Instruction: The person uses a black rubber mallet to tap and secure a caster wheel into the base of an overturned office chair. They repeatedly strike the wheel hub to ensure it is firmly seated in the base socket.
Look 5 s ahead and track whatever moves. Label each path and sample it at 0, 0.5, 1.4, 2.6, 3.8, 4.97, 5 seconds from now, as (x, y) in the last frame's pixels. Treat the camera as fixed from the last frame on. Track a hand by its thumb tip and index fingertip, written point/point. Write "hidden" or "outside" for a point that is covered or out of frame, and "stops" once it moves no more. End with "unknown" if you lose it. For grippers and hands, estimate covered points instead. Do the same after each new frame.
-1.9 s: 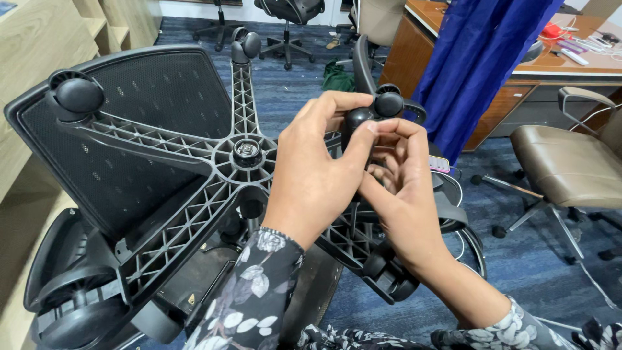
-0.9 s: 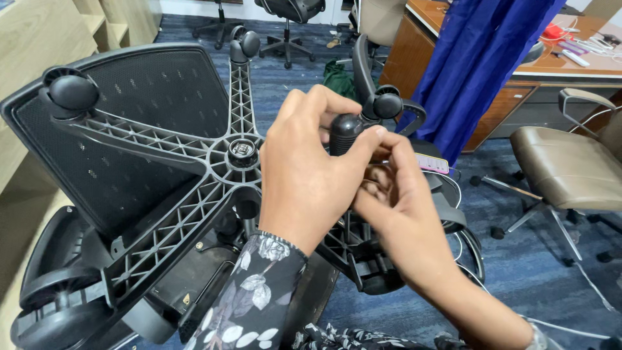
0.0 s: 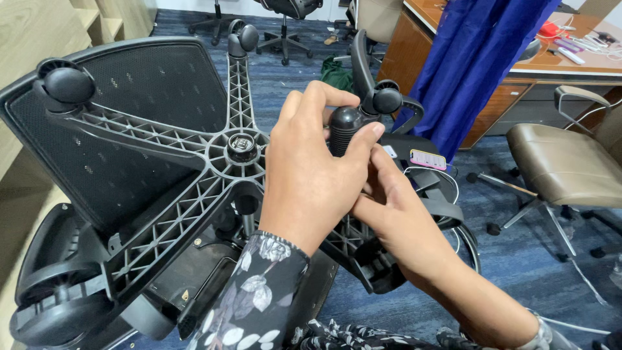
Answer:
black hand tool with ribbed handle: (343, 133) (339, 137) (333, 138) (360, 138) stops
left hand: (376, 126)/(347, 101) (387, 114)/(343, 91) (382, 121)/(334, 92) (361, 113)/(374, 87) (394, 140)/(364, 111) (359, 130)/(375, 86) (357, 130)/(376, 89)
right hand: (346, 188)/(343, 146) (338, 186)/(340, 140) (338, 181)/(331, 161) (364, 161)/(349, 140) (352, 177)/(354, 136) (364, 161)/(348, 136) (364, 161)/(348, 136)

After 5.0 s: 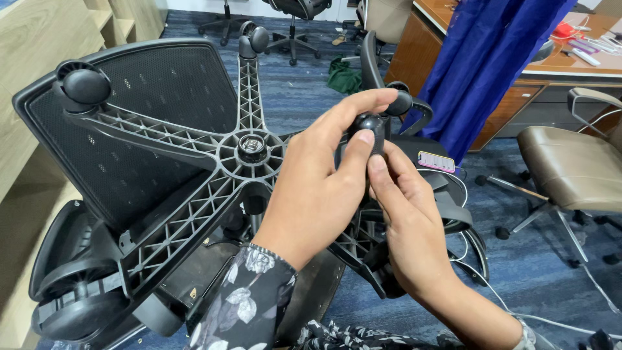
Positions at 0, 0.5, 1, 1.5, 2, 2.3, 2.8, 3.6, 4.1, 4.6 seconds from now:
black hand tool with ribbed handle: (369, 139) (364, 139) (355, 147) (374, 142) (366, 139) (363, 141) (368, 134) (368, 140) (367, 153) (367, 138)
left hand: (367, 134)/(386, 93) (376, 130)/(374, 76) (396, 142)/(372, 121) (374, 142)/(381, 100) (393, 139)/(368, 111) (403, 141)/(365, 85) (371, 136)/(379, 90) (395, 139)/(384, 101) (414, 153)/(398, 90) (377, 138)/(373, 97)
right hand: (373, 164)/(357, 139) (365, 170)/(353, 145) (353, 183)/(358, 140) (392, 152)/(368, 138) (362, 190)/(375, 145) (363, 182)/(370, 138) (369, 173)/(367, 138) (374, 181)/(372, 146) (362, 198)/(375, 150) (372, 180)/(379, 138)

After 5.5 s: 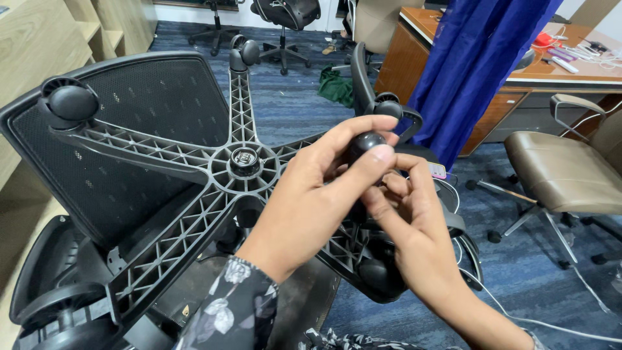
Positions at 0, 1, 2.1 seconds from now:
left hand: (386, 158)/(396, 127) (381, 151)/(393, 116) (404, 162)/(364, 138)
right hand: (371, 196)/(373, 164) (394, 171)/(366, 161) (362, 203)/(371, 155)

